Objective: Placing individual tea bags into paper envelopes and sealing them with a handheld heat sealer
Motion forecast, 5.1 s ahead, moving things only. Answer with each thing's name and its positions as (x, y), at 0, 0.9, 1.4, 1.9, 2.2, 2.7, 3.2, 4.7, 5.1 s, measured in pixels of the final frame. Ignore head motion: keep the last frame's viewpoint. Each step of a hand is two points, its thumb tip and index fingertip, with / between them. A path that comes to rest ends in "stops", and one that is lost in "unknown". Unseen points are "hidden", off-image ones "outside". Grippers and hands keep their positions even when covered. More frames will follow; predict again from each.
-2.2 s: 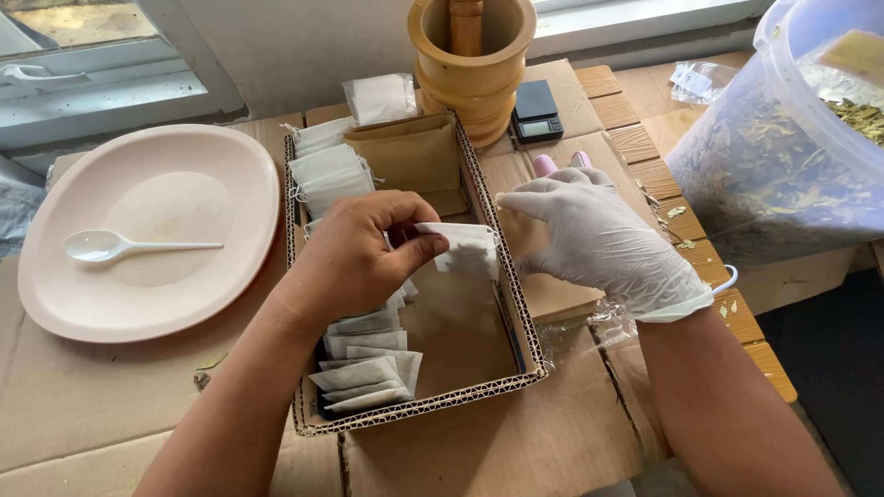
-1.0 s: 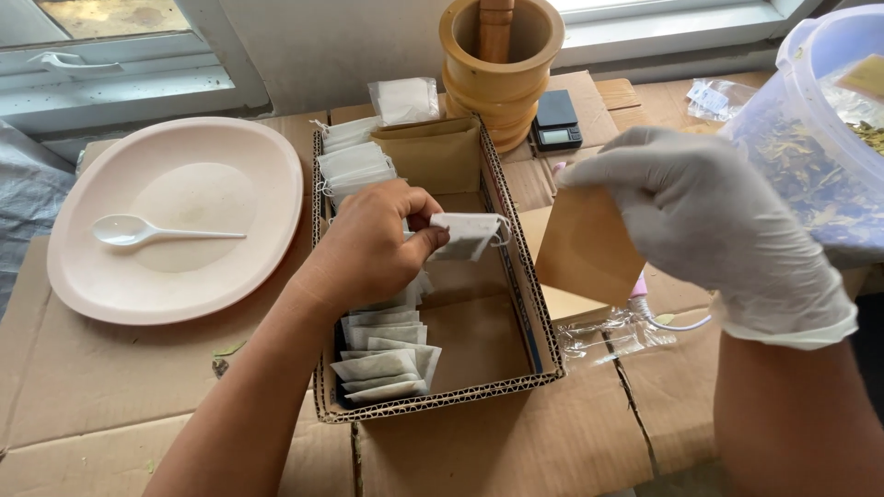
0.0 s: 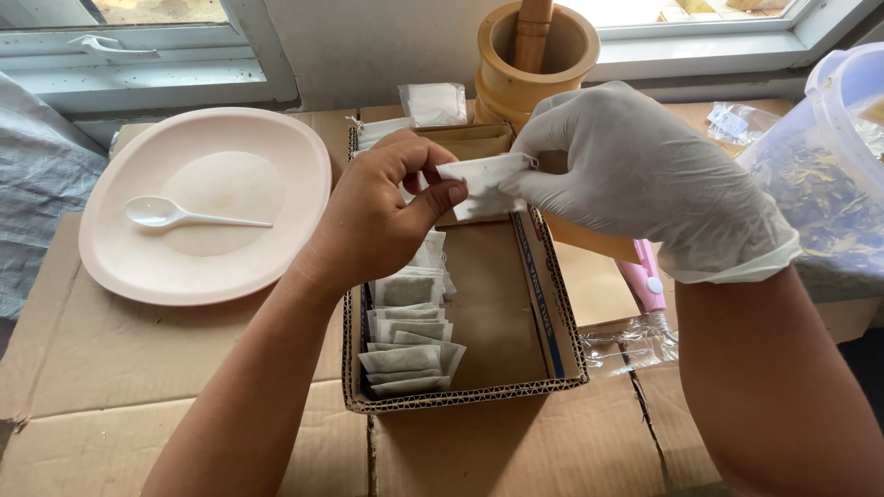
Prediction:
white filled tea bag: (486, 186) (493, 109) (465, 176) (474, 175) (482, 162) stops
brown paper envelope: (583, 225) (457, 212) (482, 271) (484, 269) (493, 249) (477, 199) (463, 178) (483, 200) (461, 181)
left hand: (461, 189)/(459, 185) (419, 212)/(419, 162) (433, 262)/(449, 268) (433, 261)/(445, 266) (450, 253)/(446, 250) (451, 216)/(440, 214) (441, 201)/(428, 199) (452, 203)/(437, 141) (425, 182)/(398, 138)
right hand: (513, 182)/(527, 188) (516, 121)/(521, 138) (489, 173)/(483, 173) (502, 153)/(489, 153) (513, 138)/(507, 144) (506, 149)/(497, 139) (504, 109)/(532, 159) (489, 178)/(482, 125) (489, 248)/(472, 221)

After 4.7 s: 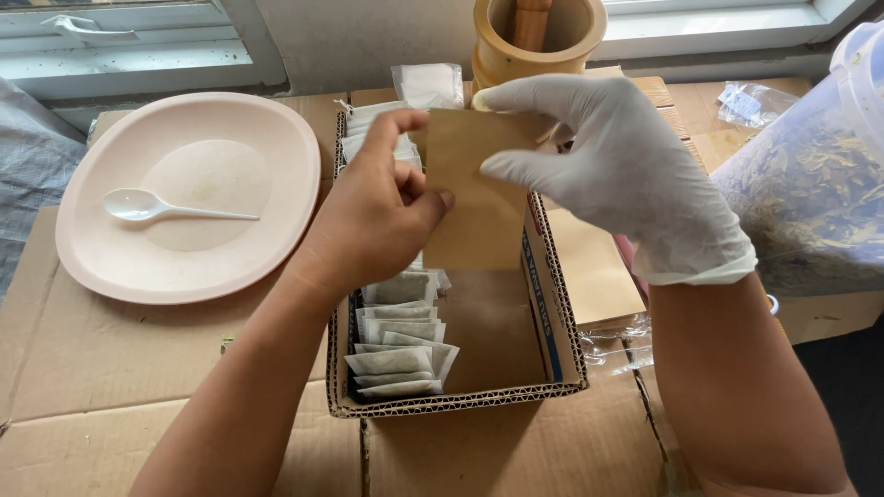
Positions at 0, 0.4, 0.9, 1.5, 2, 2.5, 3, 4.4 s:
brown paper envelope: (478, 191) (454, 169) (465, 163) (451, 179) (454, 164) (455, 160) (462, 184) (452, 177)
left hand: (446, 193)/(429, 125) (417, 170)/(387, 122) (507, 224)/(413, 68) (500, 235)/(410, 84) (505, 230)/(400, 68) (482, 225)/(437, 95) (451, 181)/(450, 149) (432, 175)/(430, 173)
right hand: (485, 166)/(477, 107) (485, 242)/(466, 214) (487, 175)/(464, 133) (465, 160)/(441, 156) (478, 148)/(460, 113) (469, 143)/(461, 113) (468, 168)/(460, 119) (458, 182)/(433, 167)

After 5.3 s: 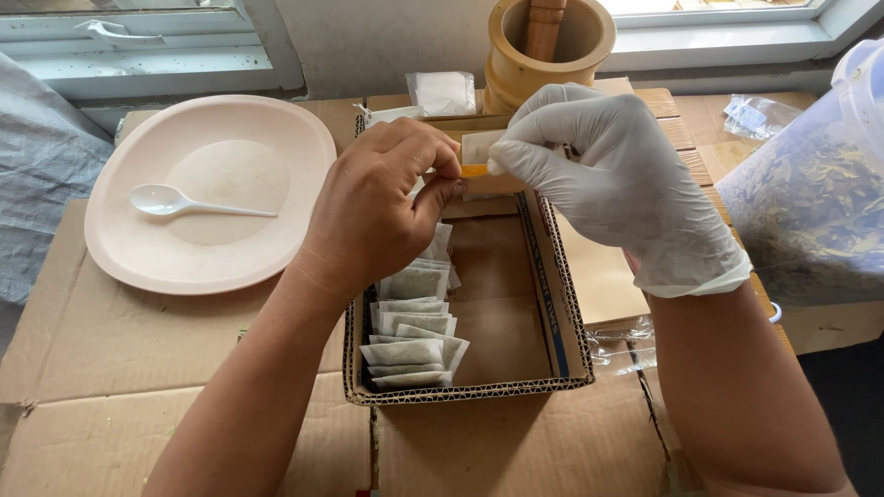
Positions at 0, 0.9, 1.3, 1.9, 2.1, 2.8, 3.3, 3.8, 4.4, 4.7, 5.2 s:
brown paper envelope: (474, 174) (470, 180) (501, 199) (467, 172) (473, 164) (466, 202) (466, 201) (459, 191) (458, 198) (463, 176) (475, 172)
left hand: (450, 179)/(449, 179) (455, 177)/(458, 176) (469, 189)/(470, 188) (463, 192)/(472, 152) (461, 185)/(467, 147) (460, 277)/(487, 156) (467, 270)/(480, 147) (481, 252)/(462, 145) (477, 255)/(467, 159) (476, 242)/(452, 124) (501, 212)/(449, 101)
right hand: (496, 147)/(503, 176) (496, 188)/(477, 184) (479, 219)/(515, 212) (487, 173)/(488, 180) (489, 196)/(481, 186) (545, 172)/(534, 230) (511, 195)/(542, 224) (510, 223)/(535, 223) (501, 223)/(519, 226) (492, 213)/(479, 222) (473, 200)/(448, 205)

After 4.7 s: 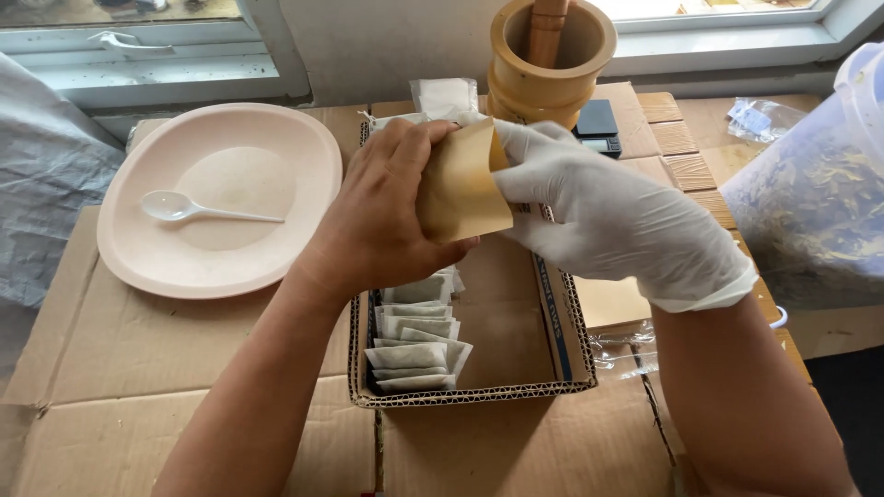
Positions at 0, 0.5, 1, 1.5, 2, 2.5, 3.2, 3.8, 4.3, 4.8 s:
brown paper envelope: (463, 182) (474, 178) (473, 174) (479, 176) (480, 171) (477, 171) (480, 168) (481, 153) stops
left hand: (476, 247)/(451, 131) (501, 217)/(448, 108) (487, 227)/(444, 107) (502, 267)/(454, 115) (501, 245)/(451, 117) (494, 240)/(454, 113) (495, 234)/(453, 106) (475, 226)/(438, 102) (489, 231)/(428, 95) (487, 224)/(457, 110)
right hand: (491, 218)/(478, 227) (472, 206)/(448, 211) (473, 196)/(456, 204) (484, 172)/(525, 200) (490, 168)/(558, 181) (477, 167)/(530, 194) (475, 160)/(466, 167) (479, 150)/(464, 148) (482, 162)/(474, 173) (470, 182)/(452, 167)

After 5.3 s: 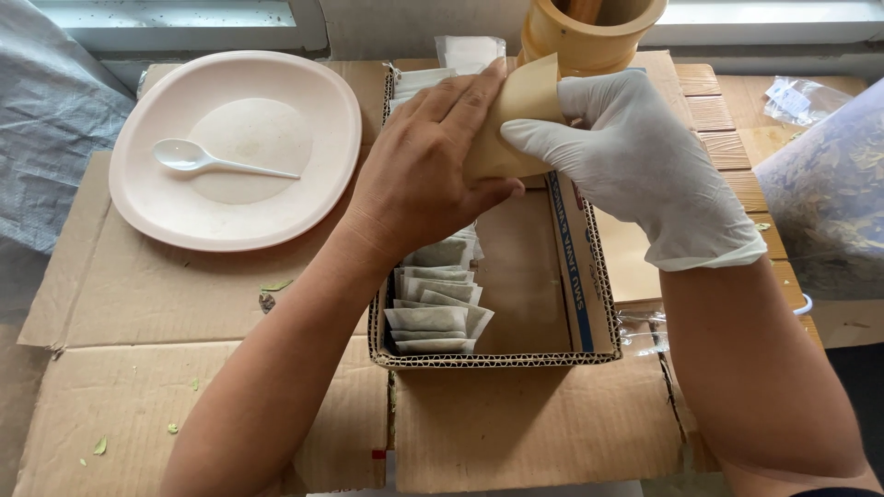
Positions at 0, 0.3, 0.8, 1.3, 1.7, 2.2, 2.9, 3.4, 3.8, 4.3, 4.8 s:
white filled tea bag: hidden hidden hidden hidden (528, 134) (532, 139) (536, 145) (530, 114) (529, 111) (551, 97) (582, 75)
brown paper envelope: (514, 117) (510, 120) (505, 122) (485, 118) (467, 89) (495, 143) (500, 143) (500, 146) (500, 147) (501, 148) (513, 160)
left hand: (519, 189)/(496, 61) (529, 201)/(487, 54) (532, 180)/(510, 63) (503, 159)/(497, 70) (515, 142)/(429, 10) (539, 199)/(498, 92) (539, 210)/(505, 108) (535, 213)/(507, 107) (536, 213)/(507, 108) (533, 212)/(505, 105) (539, 230)/(512, 114)
right hand: (510, 127)/(487, 118) (512, 132)/(565, 161) (502, 141)/(533, 162) (501, 139)/(490, 115) (543, 74)/(531, 64) (547, 126)/(555, 150) (545, 104)/(524, 107) (514, 85)/(539, 97) (549, 100)/(538, 107) (557, 129)/(544, 129) (628, 18)/(636, 63)

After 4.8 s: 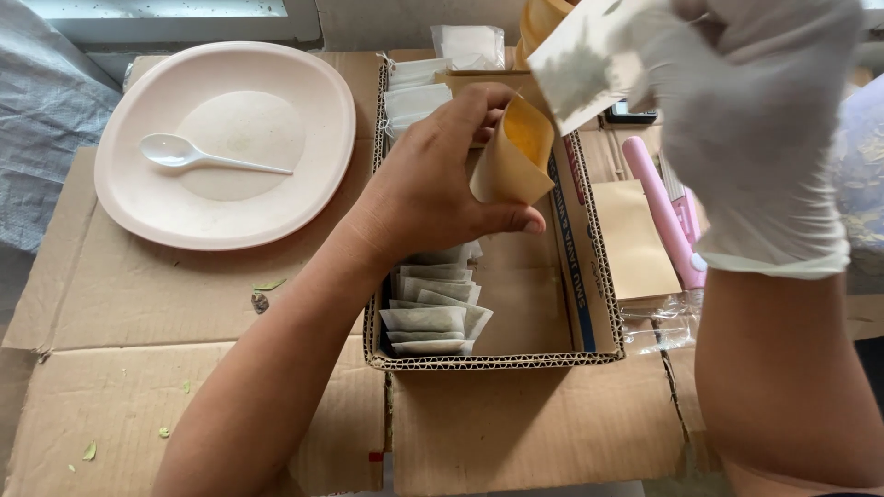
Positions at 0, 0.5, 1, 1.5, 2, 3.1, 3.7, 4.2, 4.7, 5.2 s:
white filled tea bag: (586, 65) (583, 84) (595, 108) (581, 106) (572, 102) (554, 122) (552, 134) (558, 129) (553, 132) (592, 96)
brown paper envelope: (512, 155) (509, 161) (509, 159) (510, 166) (511, 165) (509, 164) (510, 168) (511, 165) (512, 170) (536, 137)
left hand: (540, 227)/(511, 106) (542, 226)/(515, 108) (544, 231)/(517, 106) (536, 239)/(514, 111) (541, 238)/(512, 106) (547, 237)/(513, 105) (543, 244)/(515, 109) (543, 236)/(513, 109) (538, 240)/(522, 102) (525, 234)/(509, 82)
right hand: (634, 4)/(642, 51) (611, 53)/(654, 13) (623, 104)/(607, 58) (617, 75)/(589, 85) (575, 100)/(561, 77) (555, 108)/(541, 101) (548, 111)/(533, 92) (556, 138)/(527, 73) (549, 147)/(513, 99) (606, 87)/(551, 39)

